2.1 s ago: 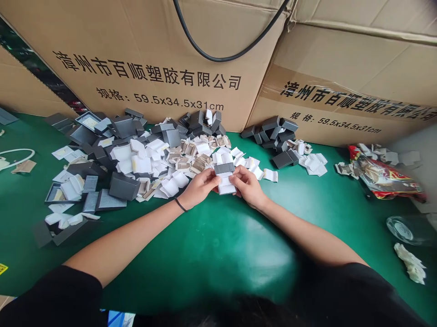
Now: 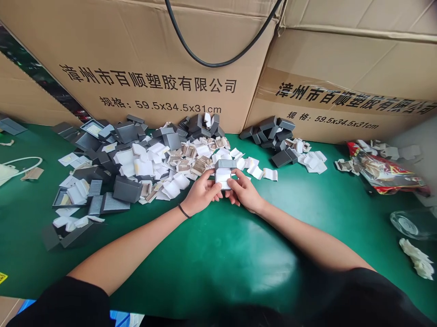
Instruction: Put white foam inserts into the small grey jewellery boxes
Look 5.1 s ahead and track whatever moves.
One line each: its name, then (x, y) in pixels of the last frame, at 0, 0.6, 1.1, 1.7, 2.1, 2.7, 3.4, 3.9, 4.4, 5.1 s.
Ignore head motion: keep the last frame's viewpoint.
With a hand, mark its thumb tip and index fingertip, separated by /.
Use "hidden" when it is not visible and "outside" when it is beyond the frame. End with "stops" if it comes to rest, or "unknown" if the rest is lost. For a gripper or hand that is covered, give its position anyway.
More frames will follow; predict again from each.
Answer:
small grey jewellery box: (225, 171) (224, 178) (225, 177) (238, 205) (234, 197) (229, 179) (289, 130) (285, 148) stops
left hand: (224, 183)/(221, 172) (223, 183)/(222, 179) (220, 185)/(221, 171) (223, 204)/(227, 201) (226, 203)/(224, 196) (227, 197)/(220, 181) (295, 140)/(296, 132) (232, 198)/(236, 199) (206, 196)/(215, 202) (198, 188)/(202, 165)
right hand: (227, 178)/(227, 176) (224, 184)/(225, 182) (228, 179)/(226, 180) (231, 200)/(229, 198) (226, 196)/(231, 193) (226, 193)/(224, 187) (308, 147)/(311, 137) (272, 178)/(271, 193) (251, 172)/(251, 185) (201, 138)/(202, 136)

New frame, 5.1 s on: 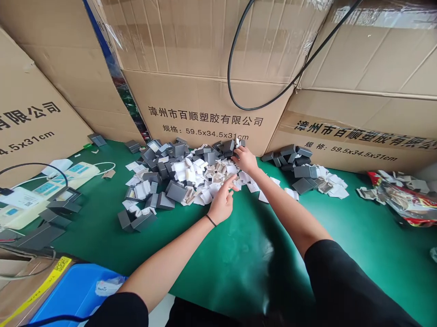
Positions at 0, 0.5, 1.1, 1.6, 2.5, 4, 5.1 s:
small grey jewellery box: hidden (263, 175) (247, 182) (251, 188) (254, 188) (256, 193) (256, 180)
white foam insert: hidden hidden (280, 181) (278, 185) (288, 182) hidden (256, 177)
left hand: (231, 196)/(236, 176) (232, 189)/(236, 176) (246, 183)/(245, 174) (244, 181)/(253, 182) (248, 180)/(257, 182) (254, 187)/(259, 184) (253, 173)/(258, 172)
right hand: (233, 157)/(233, 155) (264, 178)/(264, 180) (258, 201)/(256, 191) (280, 192)/(280, 189) (292, 184)/(287, 182) (259, 193)/(262, 199) (261, 182)/(258, 178)

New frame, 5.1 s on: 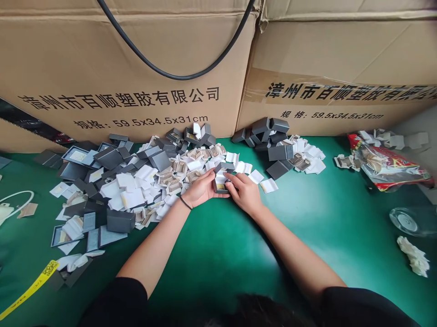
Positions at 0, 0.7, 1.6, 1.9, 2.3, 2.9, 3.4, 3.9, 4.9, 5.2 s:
small grey jewellery box: (222, 180) (223, 181) (203, 210) (185, 201) (185, 195) (189, 185) (207, 173) (218, 176) (220, 180) (221, 180)
white foam insert: (221, 179) (222, 180) (202, 211) (184, 202) (184, 195) (187, 186) (205, 171) (216, 175) (220, 181) (220, 181)
left hand: (217, 174)/(223, 169) (218, 175)/(223, 170) (194, 208)/(204, 194) (175, 195)/(192, 191) (175, 193)/(194, 188) (179, 184)/(196, 177) (197, 166)/(210, 163) (208, 171)/(221, 170) (215, 176)/(223, 174) (215, 176)/(224, 173)
right hand: (227, 183)/(225, 176) (226, 184)/(223, 174) (233, 180)/(228, 177) (219, 184)/(214, 181) (224, 177)/(223, 169) (222, 183)/(224, 174) (230, 169)/(234, 159) (237, 176)/(226, 171) (230, 179)/(220, 174) (230, 177)/(221, 173)

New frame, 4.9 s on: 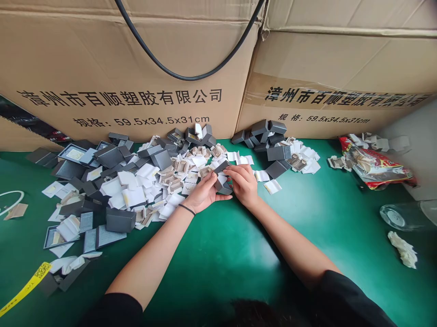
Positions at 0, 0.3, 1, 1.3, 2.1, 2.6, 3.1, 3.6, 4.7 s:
small grey jewellery box: (222, 178) (223, 178) (223, 178) (224, 178) (222, 176) (221, 175) (181, 177) (181, 172) (200, 172)
white foam insert: (222, 179) (223, 179) (223, 178) (224, 178) (221, 176) (220, 174) (182, 173) (182, 169) (200, 170)
left hand: (217, 174)/(225, 172) (217, 174)/(225, 172) (219, 176)/(224, 170) (219, 175)/(225, 172) (215, 172)/(221, 171) (213, 170)/(222, 168) (175, 166)/(189, 166) (174, 163)/(189, 161) (193, 166)/(202, 161)
right hand: (232, 176)/(223, 172) (232, 175)/(223, 171) (234, 174)/(226, 173) (234, 173)/(225, 167) (235, 174)/(222, 167) (237, 176)/(221, 172) (218, 179)/(211, 174) (206, 176)/(206, 172) (240, 167)/(235, 165)

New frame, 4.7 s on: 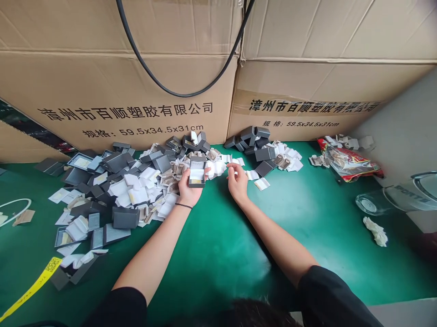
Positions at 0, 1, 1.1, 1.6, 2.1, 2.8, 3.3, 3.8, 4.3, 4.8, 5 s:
white foam insert with brown backing: hidden (218, 170) (218, 170) (218, 171) (217, 169) (214, 170) (214, 170) (223, 167) (228, 167) (221, 169) (217, 174)
left hand: (190, 168)/(198, 163) (197, 171)/(206, 168) (196, 170)/(205, 168) (199, 171)/(209, 168) (196, 168)/(206, 166) (194, 168)/(202, 164) stops
right hand: (231, 168)/(227, 167) (218, 177)/(217, 164) (217, 177)/(218, 163) (215, 178)/(214, 164) (219, 174)/(214, 165) (220, 176)/(214, 166) (214, 178)/(214, 168) (228, 166)/(221, 166) (229, 165)/(226, 162) (221, 171)/(218, 170) (217, 175)/(216, 176)

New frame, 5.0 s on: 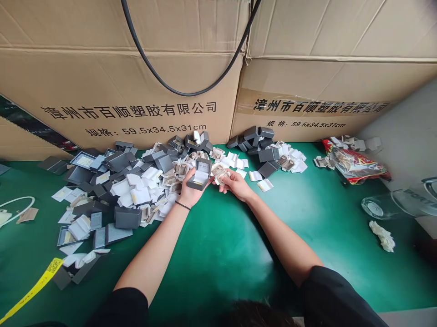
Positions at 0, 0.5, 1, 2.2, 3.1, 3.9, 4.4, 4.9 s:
small grey jewellery box: (199, 175) (203, 176) (203, 176) (198, 171) (218, 177) (219, 173) (215, 172) (214, 169)
white foam insert with brown backing: (221, 174) (219, 174) (234, 170) (226, 165) (231, 172) (227, 175) (222, 176) (221, 173)
left hand: (196, 168)/(204, 164) (199, 170)/(205, 167) (200, 169)/(213, 167) (194, 167)/(207, 165) (220, 185)/(216, 167) (219, 182)/(215, 165) (219, 180)/(214, 164) (215, 176)/(210, 162)
right hand: (221, 176)/(219, 176) (221, 175)/(219, 171) (235, 172)/(230, 165) (225, 174)/(224, 162) (229, 180)/(234, 168) (225, 184)/(224, 174) stops

